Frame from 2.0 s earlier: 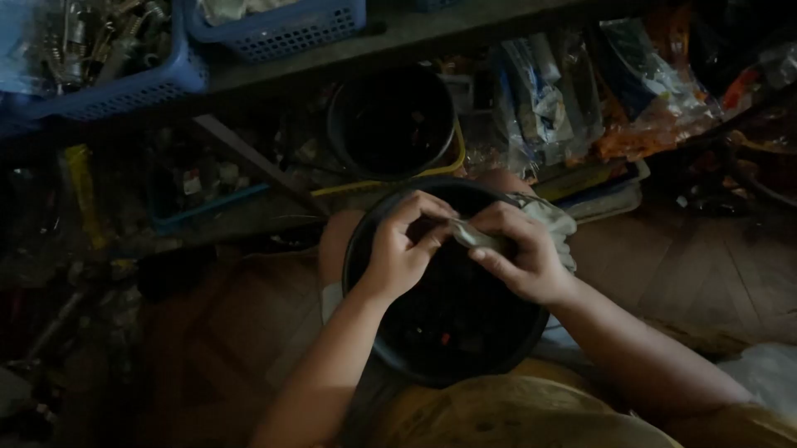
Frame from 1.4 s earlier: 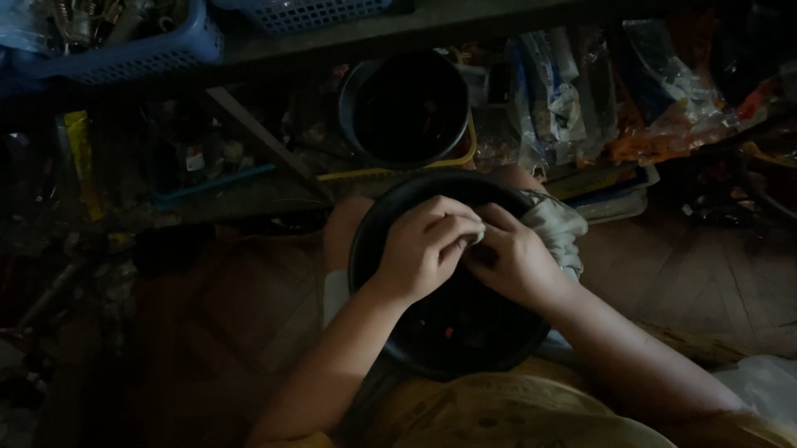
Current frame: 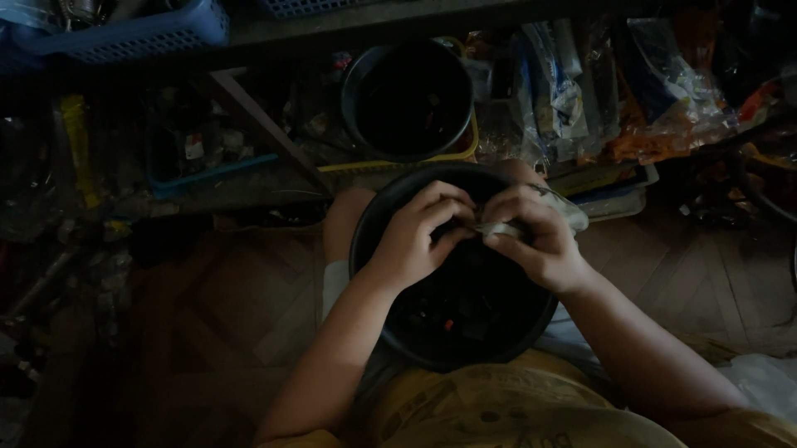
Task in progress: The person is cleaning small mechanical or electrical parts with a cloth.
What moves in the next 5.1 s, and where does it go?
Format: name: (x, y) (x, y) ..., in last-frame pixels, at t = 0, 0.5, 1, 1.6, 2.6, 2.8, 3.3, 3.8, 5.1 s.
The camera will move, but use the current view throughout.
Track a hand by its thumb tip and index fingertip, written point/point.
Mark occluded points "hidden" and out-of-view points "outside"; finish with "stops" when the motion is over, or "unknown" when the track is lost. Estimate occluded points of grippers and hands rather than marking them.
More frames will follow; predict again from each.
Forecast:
pale grey-green cloth: (545, 209) (553, 220) (513, 230) (510, 207) (533, 172) (515, 179) (533, 214) (533, 212) (523, 205)
small black plastic part: hidden hidden hidden hidden hidden (451, 201) (436, 195) stops
left hand: (468, 234)/(471, 219) (467, 218)/(466, 206) (485, 251)/(499, 230) (494, 257)/(504, 236) (458, 233)/(473, 196) (457, 212)/(460, 181) (432, 205)/(439, 180) stops
right hand: (492, 241)/(492, 224) (470, 252)/(485, 247) (484, 245)/(494, 238) (522, 207)/(509, 202) (515, 195)/(525, 169) (510, 212)/(519, 186) (485, 242)/(465, 225) (482, 246)/(466, 226) (509, 232)/(503, 214)

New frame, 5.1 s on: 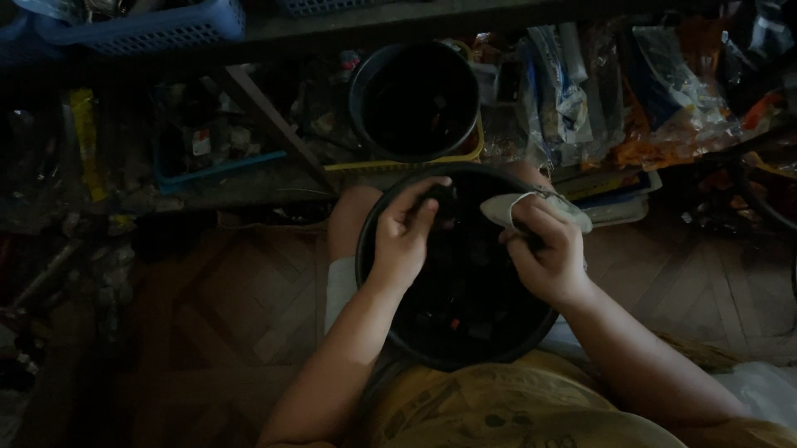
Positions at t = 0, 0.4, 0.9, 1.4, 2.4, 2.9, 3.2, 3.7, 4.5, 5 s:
pale grey-green cloth: (529, 208) (543, 212) stops
left hand: (436, 201)/(446, 183) (441, 206)/(451, 188) (442, 207)/(454, 193) (444, 208)/(456, 191) (451, 213)/(455, 183) (447, 211)/(457, 188) (435, 200)/(451, 186) (435, 203)/(447, 190) (445, 205)/(430, 197) (430, 200)/(422, 184)
right hand: (515, 234)/(510, 216) (499, 245)/(492, 228) (491, 244)/(480, 226) (490, 247)/(481, 229) (495, 242)/(478, 223) (494, 245)/(473, 225) (501, 239)/(480, 209) (501, 239)/(477, 210) (494, 244)/(471, 219) (494, 243)/(473, 218)

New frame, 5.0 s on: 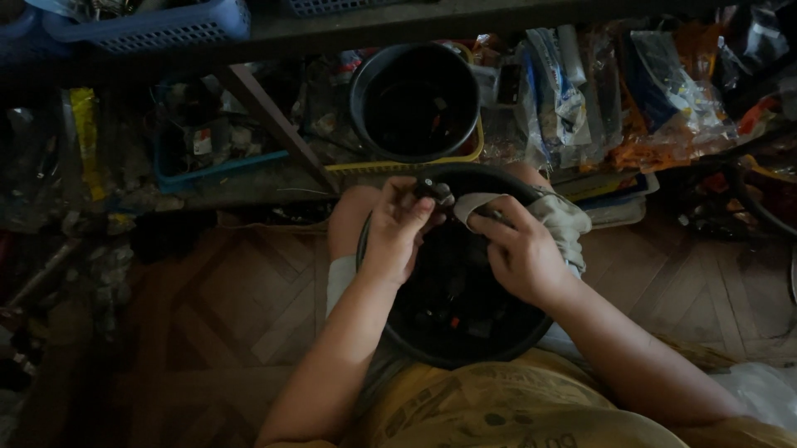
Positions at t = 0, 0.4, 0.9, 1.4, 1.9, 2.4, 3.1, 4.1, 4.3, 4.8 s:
pale grey-green cloth: (543, 214) (546, 214) (525, 186) (522, 186) (545, 207) (545, 206) (545, 212) (546, 210) (547, 210) (535, 194)
small black plastic part: hidden hidden hidden hidden (455, 188) (455, 192) (454, 195) (452, 208) (446, 214) (456, 202)
left hand: (429, 200)/(421, 184) (449, 212)/(454, 191) (457, 211)/(442, 204) (483, 274)/(479, 232) (435, 198)/(446, 179) (439, 202)/(451, 180) (439, 201)/(451, 190) (458, 218)/(451, 196) (463, 221)/(458, 199) (452, 209)/(441, 194)
right hand: (493, 242)/(471, 217) (496, 242)/(476, 221) (529, 210)/(522, 171) (527, 210)/(519, 176) (503, 236)/(493, 201) (497, 232)/(483, 196) (484, 244)/(466, 228) (493, 242)/(479, 212) (491, 243)/(471, 220) (509, 227)/(504, 198)

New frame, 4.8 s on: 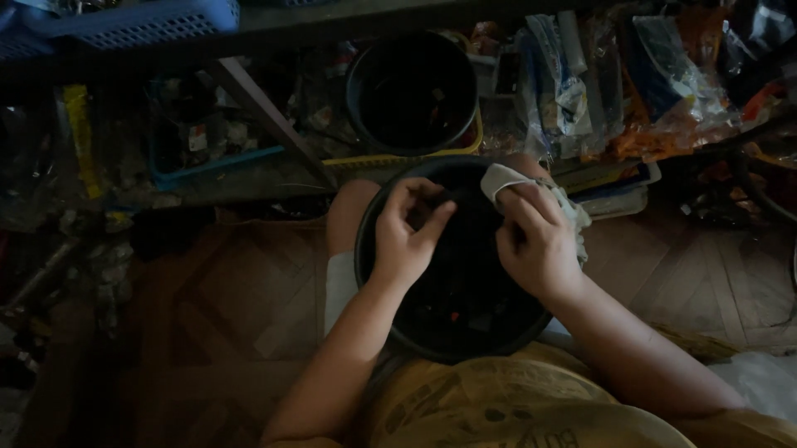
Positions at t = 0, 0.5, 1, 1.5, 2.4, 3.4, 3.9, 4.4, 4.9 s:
pale grey-green cloth: (533, 190) (545, 208) stops
left hand: (449, 206)/(438, 190) (444, 203)/(449, 194) (441, 200)/(438, 173) (433, 196)/(430, 189) (453, 211)/(455, 192) (439, 199)/(442, 184) (446, 205)/(444, 189) (429, 196)/(427, 185) (443, 203)/(444, 184)
right hand: (507, 223)/(501, 194) (485, 243)/(468, 217) (485, 239)/(474, 206) (488, 234)/(480, 203) (490, 233)/(480, 202) (492, 235)/(479, 212) (492, 231)/(479, 203) (492, 232)/(476, 210) (489, 236)/(483, 196)

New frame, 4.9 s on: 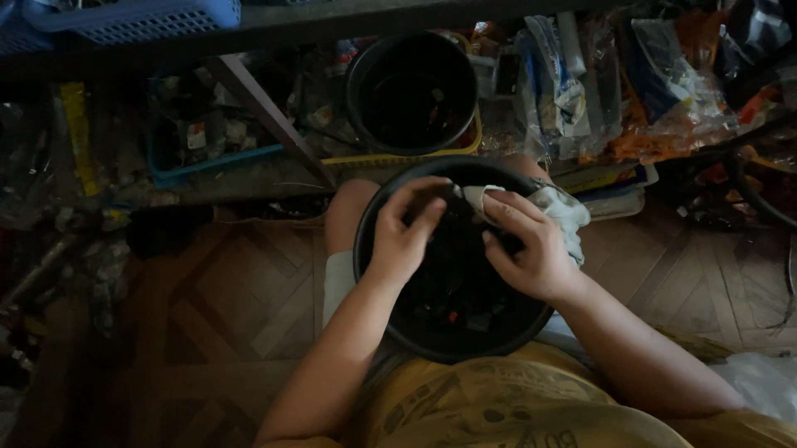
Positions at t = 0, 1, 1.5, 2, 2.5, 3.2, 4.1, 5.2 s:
pale grey-green cloth: (545, 207) (543, 209) (519, 185) (519, 183) (538, 213) (540, 211) stops
small black plastic part: (453, 195) (434, 185) hidden hidden hidden hidden hidden hidden
small black plastic part: hidden hidden hidden hidden (427, 228) (431, 212) (439, 215) (454, 229)
left hand: (442, 203)/(443, 185) (416, 187)/(417, 178) (451, 216)/(447, 202) (438, 261)/(437, 238) (445, 237)/(438, 219) (423, 214)/(426, 195) (442, 222)/(433, 208) (460, 240)/(457, 229)
right hand: (488, 236)/(481, 197) (476, 248)/(455, 222) (515, 209)/(523, 179) (519, 206)/(523, 176) (479, 248)/(452, 228) (479, 243)/(472, 220) (481, 237)/(479, 208) (473, 245)/(479, 217)

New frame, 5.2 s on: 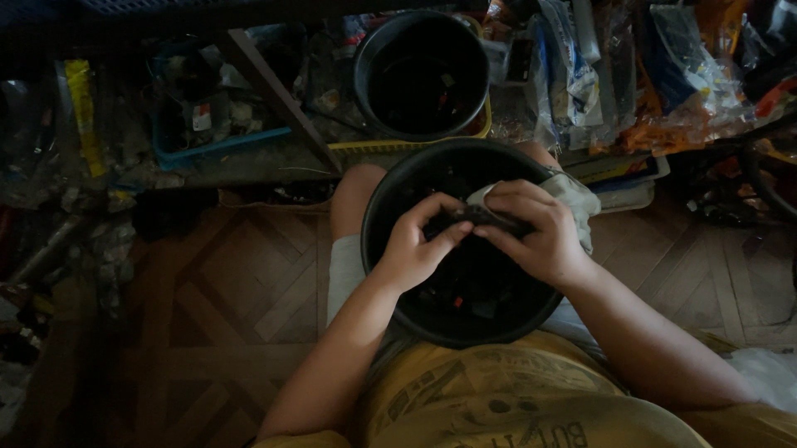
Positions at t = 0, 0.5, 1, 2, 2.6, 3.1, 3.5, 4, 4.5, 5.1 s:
pale grey-green cloth: (558, 197) (558, 198) (557, 198) (557, 201) (559, 200) (565, 211) (573, 205) (575, 198) (560, 189) (552, 192)
small black plastic part: (463, 215) (464, 217) (462, 218) (450, 202) (449, 197) (403, 100) (418, 113) hidden hidden hidden
left hand: (469, 227)/(467, 216) (474, 235)/(471, 202) (466, 232)/(469, 207) (454, 216)/(453, 195) (450, 210)/(450, 188) (404, 79)/(405, 74) (420, 123)/(421, 106) (425, 84)/(420, 69) (412, 213)/(422, 185) (451, 191)/(464, 173)
right hand: (483, 232)/(490, 203) (487, 231)/(491, 206) (485, 227)/(494, 201) (481, 227)/(479, 209) (481, 229)/(474, 212) (470, 258)/(461, 245) (476, 255)/(466, 239) (476, 250)/(464, 228) (491, 213)/(496, 179) (509, 211)/(528, 165)

